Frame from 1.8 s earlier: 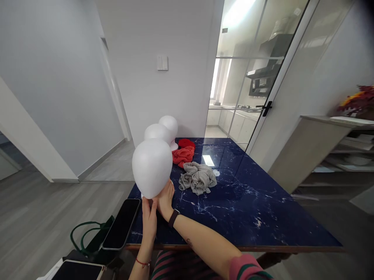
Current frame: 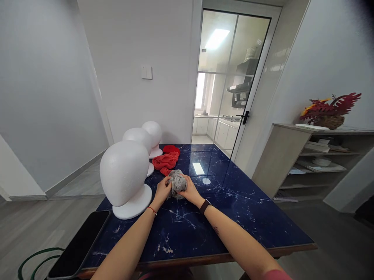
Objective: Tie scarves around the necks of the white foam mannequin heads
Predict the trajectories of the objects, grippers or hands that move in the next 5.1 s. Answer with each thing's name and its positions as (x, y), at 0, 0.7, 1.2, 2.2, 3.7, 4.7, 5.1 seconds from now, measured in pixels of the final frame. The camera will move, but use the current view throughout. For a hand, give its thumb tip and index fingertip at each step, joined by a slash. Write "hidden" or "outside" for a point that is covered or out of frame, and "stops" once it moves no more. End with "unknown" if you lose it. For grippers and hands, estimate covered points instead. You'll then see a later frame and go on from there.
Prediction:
grey scarf: (176, 184) (181, 183) (180, 184) (178, 185) (179, 193) stops
left hand: (172, 182)/(174, 178) (170, 179)/(168, 172) (170, 181)/(169, 174) (170, 182)/(174, 176) (176, 183)/(177, 175) (175, 180)/(177, 183) (176, 180)/(178, 183)
right hand: (177, 192)/(179, 176) (187, 178)/(187, 174) (185, 181)/(185, 176) (182, 186)/(183, 174) (181, 181)/(179, 182) (184, 179)/(183, 180) (185, 179)/(183, 180)

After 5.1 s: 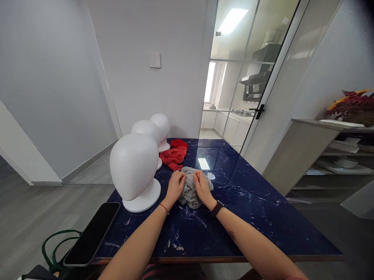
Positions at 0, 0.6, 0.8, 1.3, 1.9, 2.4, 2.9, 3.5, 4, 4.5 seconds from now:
grey scarf: (189, 189) (190, 190) (190, 190) (190, 190) (190, 189) (190, 189) (190, 189) (189, 191) (185, 188) (175, 180)
left hand: (185, 176)/(188, 178) (186, 178)/(188, 179) (186, 177)/(188, 178) (186, 177)/(186, 178) (186, 176)/(187, 179) (188, 177)/(186, 180) (185, 176)/(186, 178) (184, 181)/(187, 183) (185, 179)/(186, 177) (189, 200)/(197, 196)
right hand: (195, 175)/(193, 176) (191, 178)/(189, 178) (192, 177)/(189, 177) (194, 175)/(192, 177) (194, 175)/(190, 177) (194, 175)/(193, 178) (195, 175)/(191, 176) (186, 186)/(189, 172) (187, 190)/(183, 178) (183, 183)/(182, 177)

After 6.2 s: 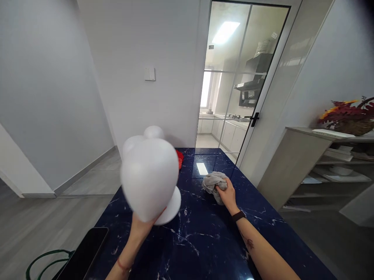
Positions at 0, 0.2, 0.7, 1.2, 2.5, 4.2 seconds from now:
white foam mannequin head: (150, 180) (184, 170) (188, 172) stops
grey scarf: (214, 185) (217, 186) (213, 188) (215, 188) (215, 188) (186, 233)
left hand: (166, 205)/(153, 192) (188, 194)/(173, 178) (192, 192)/(177, 178) (193, 193)/(181, 180) (194, 194)/(180, 179) (162, 214)/(167, 215)
right hand: (217, 184)/(219, 180) (220, 185)/(222, 181) (219, 184)/(219, 182) (223, 183)/(222, 180) (223, 183)/(222, 180) (196, 256)/(189, 229)

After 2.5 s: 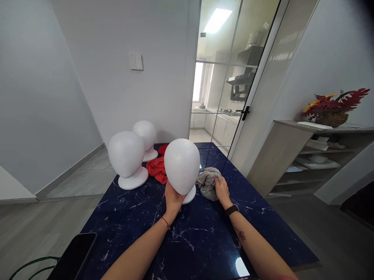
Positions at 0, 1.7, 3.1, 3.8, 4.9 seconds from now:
grey scarf: (208, 183) (181, 231) (199, 194) (190, 222) (196, 225)
left hand: (187, 190)/(173, 176) (154, 215)/(160, 215) unknown
right hand: (216, 177)/(215, 174) (191, 253)/(183, 226) (254, 176)/(252, 174) (207, 214)/(199, 204) (215, 223)/(212, 225)

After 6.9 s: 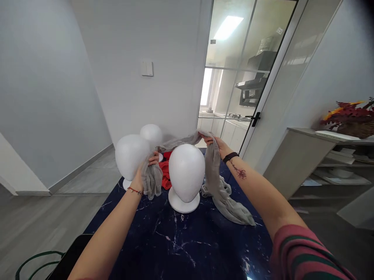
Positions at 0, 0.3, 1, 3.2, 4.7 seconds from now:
grey scarf: (210, 159) (212, 184) (216, 194) (177, 228) (223, 234)
left hand: (155, 157)/(155, 149) (161, 171)/(162, 166) unknown
right hand: (207, 134)/(203, 131) (206, 154)/(205, 152) (197, 193)/(198, 188) (139, 232)/(137, 222) unknown

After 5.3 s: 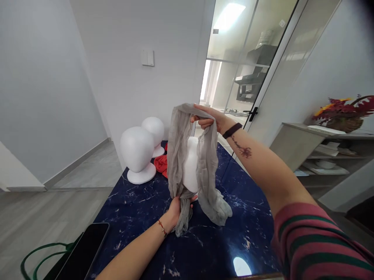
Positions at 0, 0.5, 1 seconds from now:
grey scarf: (205, 159) (212, 184) (222, 201)
left hand: (183, 189)/(193, 193) (188, 190)/(194, 195) (191, 192)/(193, 193)
right hand: (200, 107)/(195, 121) (221, 141)/(217, 145) (256, 211)/(257, 222)

